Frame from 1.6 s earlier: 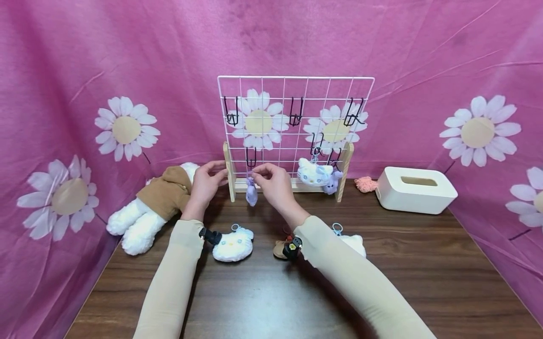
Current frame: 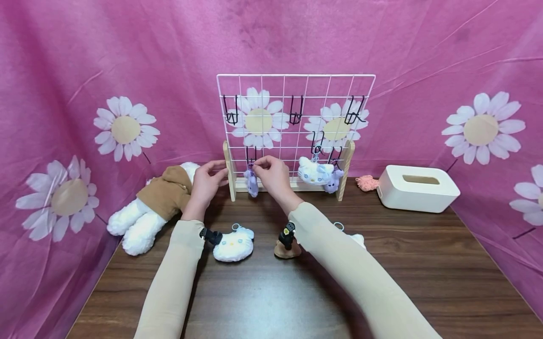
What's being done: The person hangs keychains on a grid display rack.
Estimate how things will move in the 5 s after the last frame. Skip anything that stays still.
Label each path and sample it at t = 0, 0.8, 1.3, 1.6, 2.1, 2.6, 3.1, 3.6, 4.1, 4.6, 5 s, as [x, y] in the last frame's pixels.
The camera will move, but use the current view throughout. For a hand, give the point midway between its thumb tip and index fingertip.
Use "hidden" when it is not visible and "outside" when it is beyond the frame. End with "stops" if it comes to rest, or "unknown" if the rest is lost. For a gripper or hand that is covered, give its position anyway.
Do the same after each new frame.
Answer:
white plush cat keychain: [357, 240] [357, 240] [357, 240] [357, 240] [357, 240] [357, 240] [357, 240] [357, 252] [353, 251] [356, 254] [360, 255]
right hand: [258, 165] [259, 162] [264, 164] [273, 168] [308, 188] [338, 205] [346, 226] [346, 230] [348, 228] [350, 228] [355, 226]

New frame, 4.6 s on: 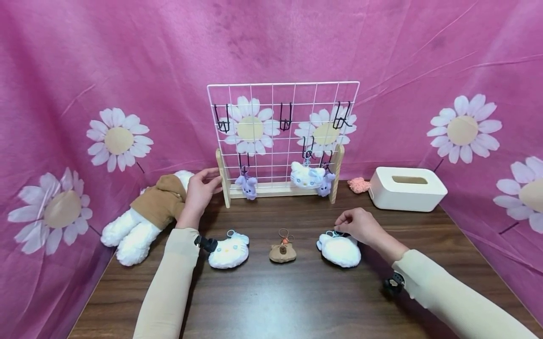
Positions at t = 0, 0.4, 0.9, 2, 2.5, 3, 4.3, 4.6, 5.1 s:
white plush cat keychain: [339, 250] [341, 251] [340, 249] [346, 222] [348, 213] [352, 196] [348, 158] [347, 156] [339, 153]
right hand: [343, 230] [348, 228] [351, 222] [358, 208] [362, 193] [367, 170] [366, 125] [365, 124] [359, 125]

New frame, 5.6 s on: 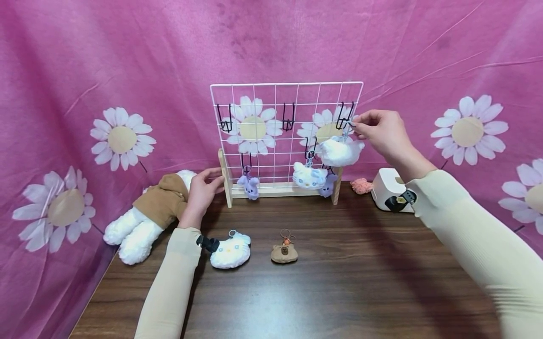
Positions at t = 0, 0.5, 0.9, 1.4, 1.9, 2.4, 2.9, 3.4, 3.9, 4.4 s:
right hand: [360, 122] [356, 119] [356, 118] [360, 122] [360, 142] [339, 171] [316, 197] [298, 222] [289, 233] [289, 236]

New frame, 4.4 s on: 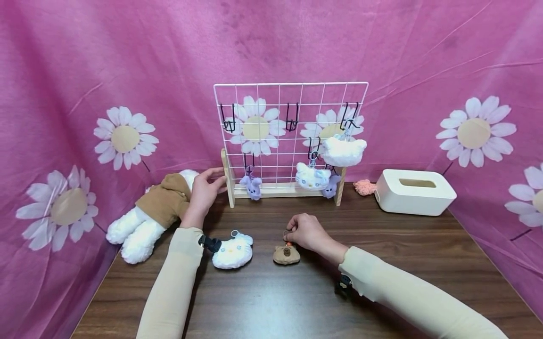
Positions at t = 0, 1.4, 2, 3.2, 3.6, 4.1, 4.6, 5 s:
brown plush capybara keychain: [286, 255] [286, 252] [285, 251] [282, 231] [283, 224] [288, 206] [291, 189] [293, 172]
right hand: [291, 237] [295, 233] [295, 230] [290, 218] [291, 207] [295, 189] [299, 166] [302, 145]

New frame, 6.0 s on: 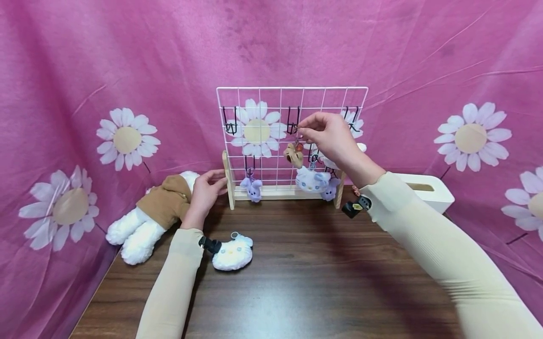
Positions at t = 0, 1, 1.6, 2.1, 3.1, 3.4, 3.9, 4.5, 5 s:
right hand: [304, 128] [303, 126] [303, 124] [304, 125] [293, 160] [284, 174] [267, 199] [251, 227] [246, 239]

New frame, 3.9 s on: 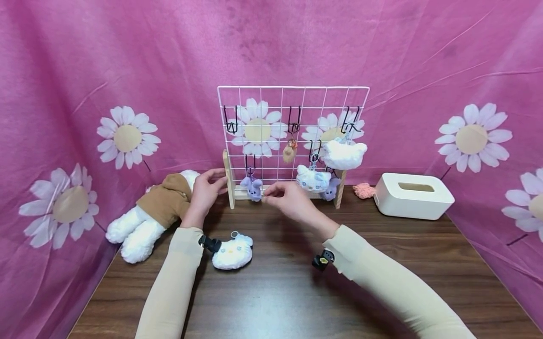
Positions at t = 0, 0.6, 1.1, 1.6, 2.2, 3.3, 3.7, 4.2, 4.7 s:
white plush cat keychain: [232, 253] [232, 253] [232, 253] [232, 257] [232, 257] [232, 258] [233, 256] [237, 252] [240, 229]
right hand: [267, 199] [251, 226] [246, 238] [247, 242] [247, 240] [244, 228] [241, 226] [242, 223] [241, 214]

